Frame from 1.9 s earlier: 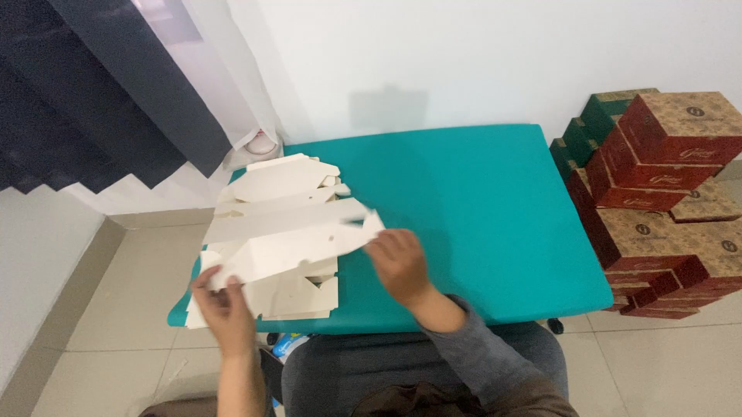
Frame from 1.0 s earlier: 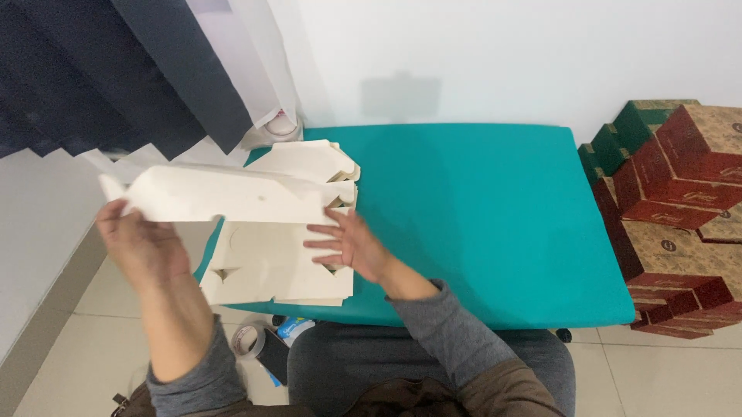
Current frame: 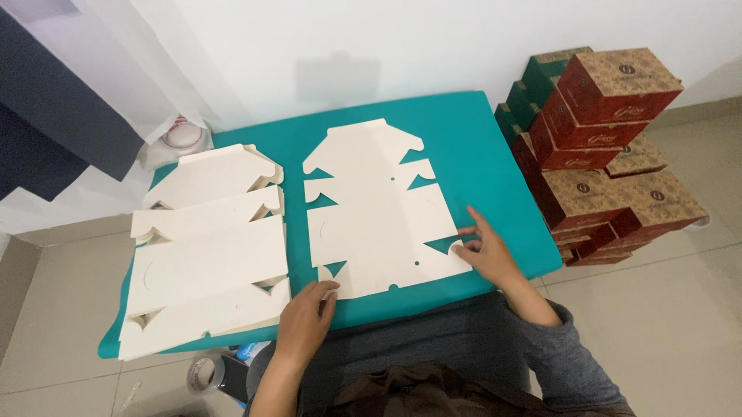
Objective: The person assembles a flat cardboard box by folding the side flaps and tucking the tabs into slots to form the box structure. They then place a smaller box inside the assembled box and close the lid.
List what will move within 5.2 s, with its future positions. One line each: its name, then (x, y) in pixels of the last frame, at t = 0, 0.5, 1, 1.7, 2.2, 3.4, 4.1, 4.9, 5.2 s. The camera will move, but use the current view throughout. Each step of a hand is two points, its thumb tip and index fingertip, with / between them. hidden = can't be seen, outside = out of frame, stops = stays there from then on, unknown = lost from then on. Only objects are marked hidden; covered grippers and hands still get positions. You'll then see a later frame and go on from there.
left hand: (334, 294)/(338, 289) (369, 309)/(371, 283) (412, 316)/(410, 279) (413, 317)/(414, 281) (412, 316)/(413, 284) (337, 334)/(326, 307) (369, 327)/(376, 295) (373, 305)/(352, 253) (356, 291)/(338, 257)
right hand: (455, 247)/(470, 207) (465, 273)/(478, 242) (433, 298)/(431, 270) (424, 297)/(420, 258) (443, 318)/(431, 280) (442, 287)/(439, 267) (402, 318)/(397, 286) (433, 294)/(432, 261) (454, 288)/(448, 262)

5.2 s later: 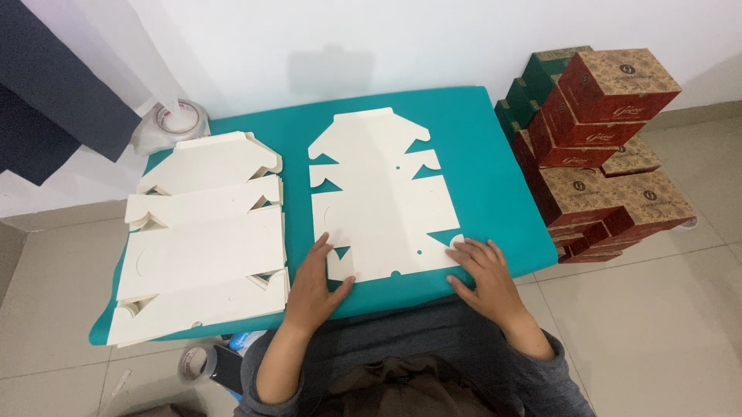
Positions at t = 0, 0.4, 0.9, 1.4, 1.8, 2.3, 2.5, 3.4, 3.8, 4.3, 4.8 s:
flat white cardboard box blank: (378, 199) (372, 208) (372, 227) (374, 227) (373, 229) (369, 226) (364, 228) (367, 228) (366, 226) (380, 222) (383, 220)
left hand: (352, 279)/(335, 246) (341, 291)/(335, 286) (374, 322)/(369, 295) (382, 314)/(396, 286) (381, 316)/(397, 287) (407, 318)/(399, 271) (397, 317)/(398, 273) (385, 307)/(377, 267) (332, 302)/(313, 271) (365, 299)/(371, 261) (365, 306)/(370, 263)
right hand: (449, 278)/(444, 253) (447, 281)/(450, 245) (445, 306)/(447, 281) (455, 269)/(456, 252) (453, 276)/(456, 240) (432, 299)/(418, 266) (429, 289)/(412, 249) (431, 300)/(417, 262) (429, 295)/(424, 250) (452, 279)/(450, 243) (396, 317)/(391, 269)

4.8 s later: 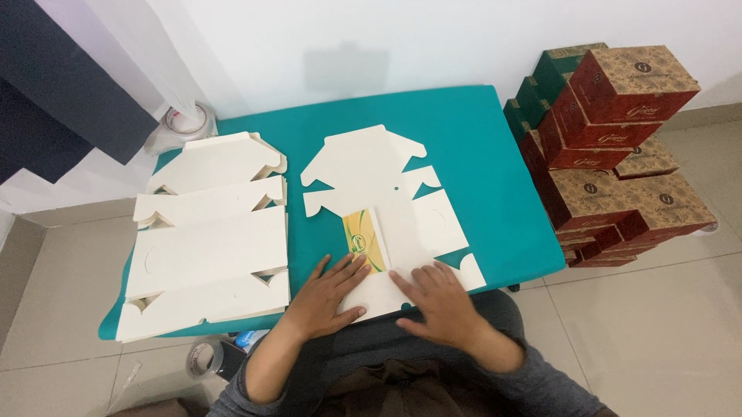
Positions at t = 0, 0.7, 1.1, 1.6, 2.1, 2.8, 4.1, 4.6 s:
left hand: (365, 308)/(370, 266) (366, 249)/(358, 221) (369, 285)/(365, 259) (340, 275)/(347, 251) (345, 289)/(351, 283) (388, 305)/(390, 285) (370, 286)/(366, 263) (366, 269)/(356, 235)
right hand: (395, 321)/(391, 273) (382, 319)/(392, 274) (382, 320)/(391, 273) (433, 299)/(430, 273) (442, 268)/(441, 263) (439, 249)/(443, 229) (380, 302)/(389, 264) (433, 255)/(438, 222)

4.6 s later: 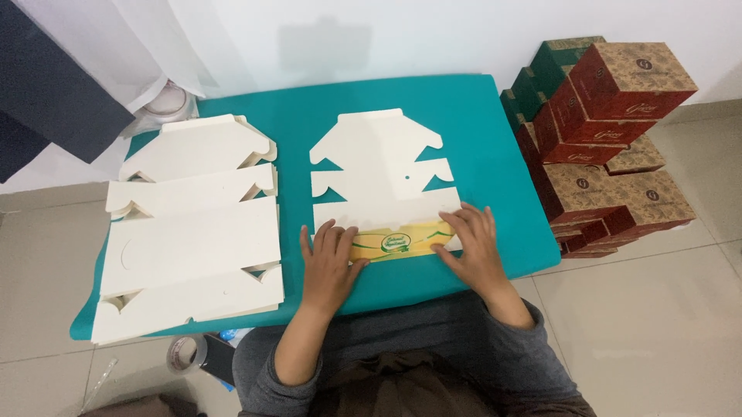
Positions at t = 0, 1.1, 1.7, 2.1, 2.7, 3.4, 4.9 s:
flat white cardboard box blank: (384, 198) (389, 198) (402, 208) (399, 217) (400, 214) (402, 215) (382, 192)
left hand: (365, 262)/(355, 227) (369, 274)/(361, 250) (353, 262)/(356, 234) (396, 296)/(397, 269) (423, 297)/(417, 254) (414, 284)/(417, 254) (364, 287)/(373, 265)
right hand: (434, 248)/(440, 214) (459, 207)/(468, 190) (452, 263)/(450, 244) (441, 242)/(444, 228) (417, 274)/(415, 245) (447, 275)/(467, 238) (384, 303)/(375, 277)

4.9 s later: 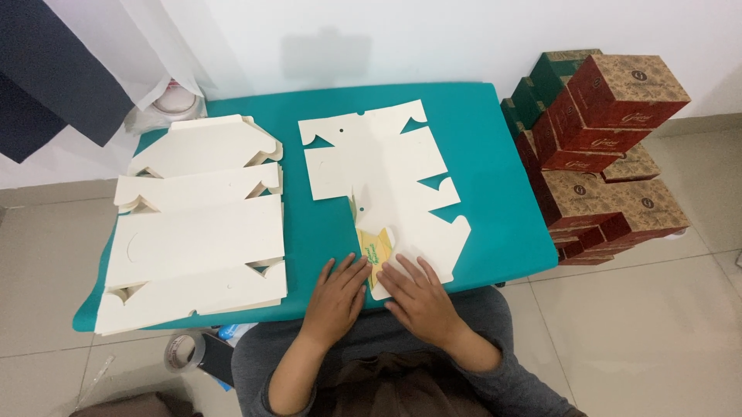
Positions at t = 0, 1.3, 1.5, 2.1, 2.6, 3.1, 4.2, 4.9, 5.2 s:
left hand: (364, 286)/(373, 266) (379, 267)/(387, 250) (360, 272)/(352, 253) (369, 294)/(380, 275) (370, 295)/(382, 271) (371, 296)/(381, 271) (391, 281)/(398, 271) (403, 285)/(405, 283) (413, 291)/(415, 256)
right hand: (384, 303)/(375, 277) (390, 302)/(383, 286) (408, 291)/(407, 283) (401, 270)/(400, 264) (392, 306)/(394, 276) (384, 304)/(390, 275) (452, 250)/(461, 233) (427, 265)/(424, 235) (426, 297)/(417, 261)

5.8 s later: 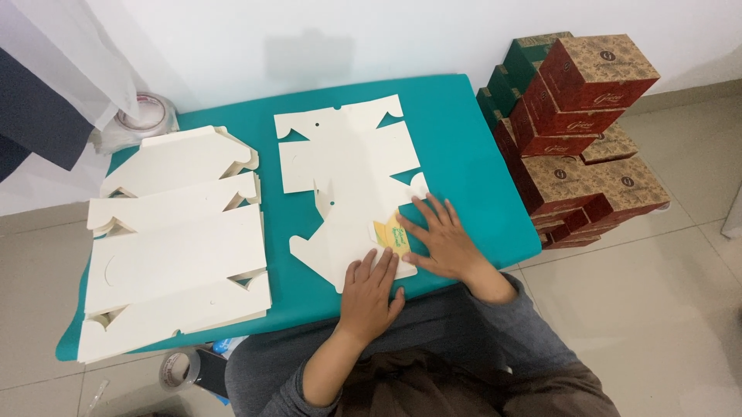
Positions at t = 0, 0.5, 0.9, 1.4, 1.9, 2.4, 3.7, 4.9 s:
flat white cardboard box blank: (356, 190) (357, 190) (359, 192) (355, 191) (354, 186) (352, 189) (370, 202) (391, 192)
left hand: (401, 290)/(397, 257) (400, 289)/(386, 254) (402, 289)/(391, 261) (404, 288)/(393, 260) (404, 288)/(393, 260) (402, 288)/(392, 260) (316, 253)/(315, 234) (393, 249)/(398, 221)
right hand: (399, 257)/(394, 217) (401, 255)/(409, 227) (431, 234)/(432, 214) (411, 224)/(399, 194) (402, 217)/(387, 190) (405, 242)/(394, 207) (394, 274)/(399, 237) (497, 221)/(520, 182)

